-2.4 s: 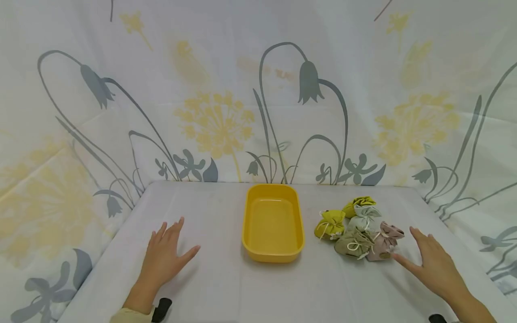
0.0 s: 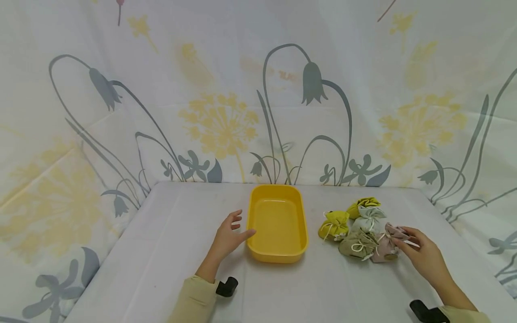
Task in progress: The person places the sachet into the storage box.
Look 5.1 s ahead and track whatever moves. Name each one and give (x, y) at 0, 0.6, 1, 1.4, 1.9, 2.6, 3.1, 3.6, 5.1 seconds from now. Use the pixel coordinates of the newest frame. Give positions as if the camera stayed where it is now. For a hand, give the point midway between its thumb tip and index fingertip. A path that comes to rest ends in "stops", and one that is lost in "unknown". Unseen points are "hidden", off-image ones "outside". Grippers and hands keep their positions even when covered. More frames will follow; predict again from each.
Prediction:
pink drawstring sachet: (388, 247) (388, 246) (391, 244) (395, 238) (388, 228) (373, 215) (354, 209) (335, 207) (291, 198)
right hand: (396, 232) (397, 233) (402, 230) (405, 224) (401, 215) (388, 201) (367, 195) (347, 191) (301, 185)

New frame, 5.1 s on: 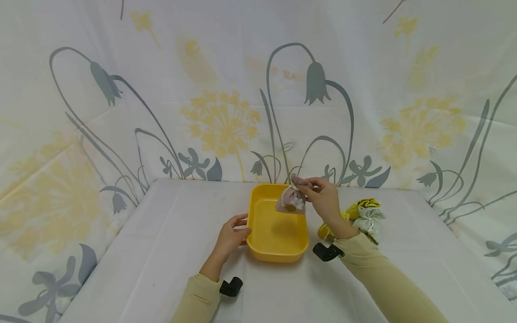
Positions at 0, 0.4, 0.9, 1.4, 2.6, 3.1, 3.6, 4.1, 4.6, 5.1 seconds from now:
pink drawstring sachet: (292, 198) (284, 197) (277, 196) (270, 196) (266, 197) stops
right hand: (302, 185) (293, 183) (283, 182) (275, 182) (270, 184) (276, 187) (276, 192) (277, 207) (285, 222) (300, 233)

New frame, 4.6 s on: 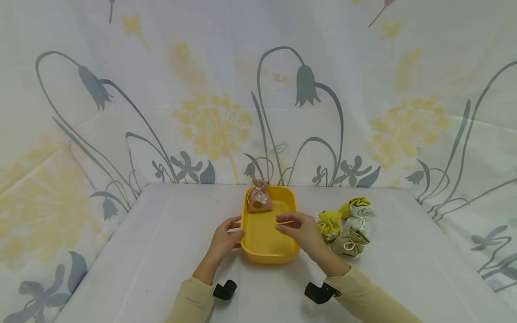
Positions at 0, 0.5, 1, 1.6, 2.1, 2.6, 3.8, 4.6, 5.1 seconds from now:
right hand: (278, 222) (293, 233) (305, 243) (327, 250) (348, 251) (365, 251) (360, 237) stops

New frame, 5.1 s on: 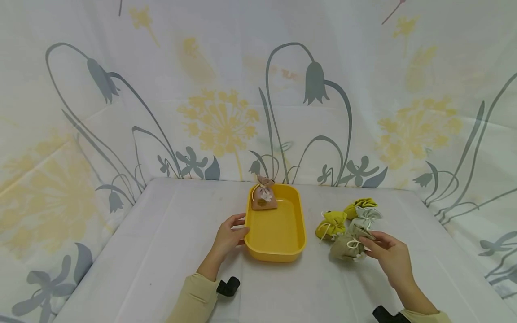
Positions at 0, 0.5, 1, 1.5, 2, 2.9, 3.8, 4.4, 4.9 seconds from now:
olive-gray drawstring sachet: (349, 244) (338, 239) (322, 229) (303, 222) (289, 214) (272, 205) (264, 210) stops
right hand: (363, 234) (354, 229) (336, 218) (317, 209) (300, 201) (280, 190) (268, 194) (271, 196) (279, 202)

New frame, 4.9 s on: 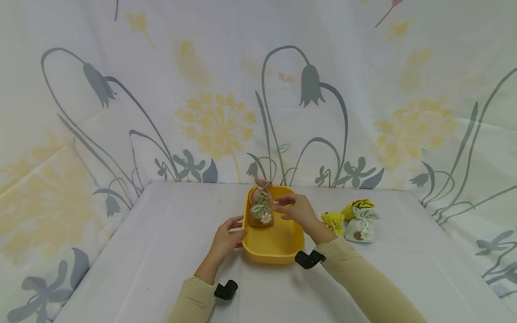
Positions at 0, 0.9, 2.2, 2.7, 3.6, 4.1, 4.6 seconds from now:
yellow drawstring sachet: (333, 223) (333, 223) (333, 223) (333, 223) (328, 229) (328, 230) (324, 228)
right hand: (276, 204) (301, 224) (341, 223) (342, 216) (332, 219) (334, 219) (331, 217)

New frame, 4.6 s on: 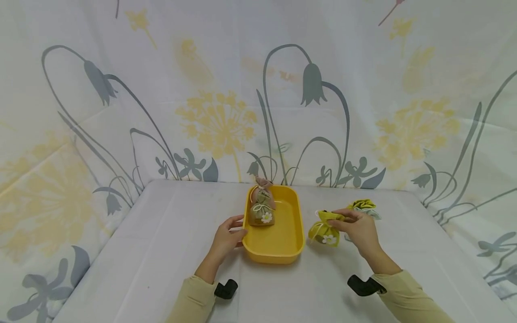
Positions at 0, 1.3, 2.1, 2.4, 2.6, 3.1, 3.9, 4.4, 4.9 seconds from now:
yellow drawstring sachet: (325, 229) (303, 216) (274, 217) (267, 218) (264, 220) (260, 226) stops
right hand: (332, 217) (308, 202) (280, 203) (272, 205) (268, 207) (264, 214) (275, 214) (291, 220) (310, 226)

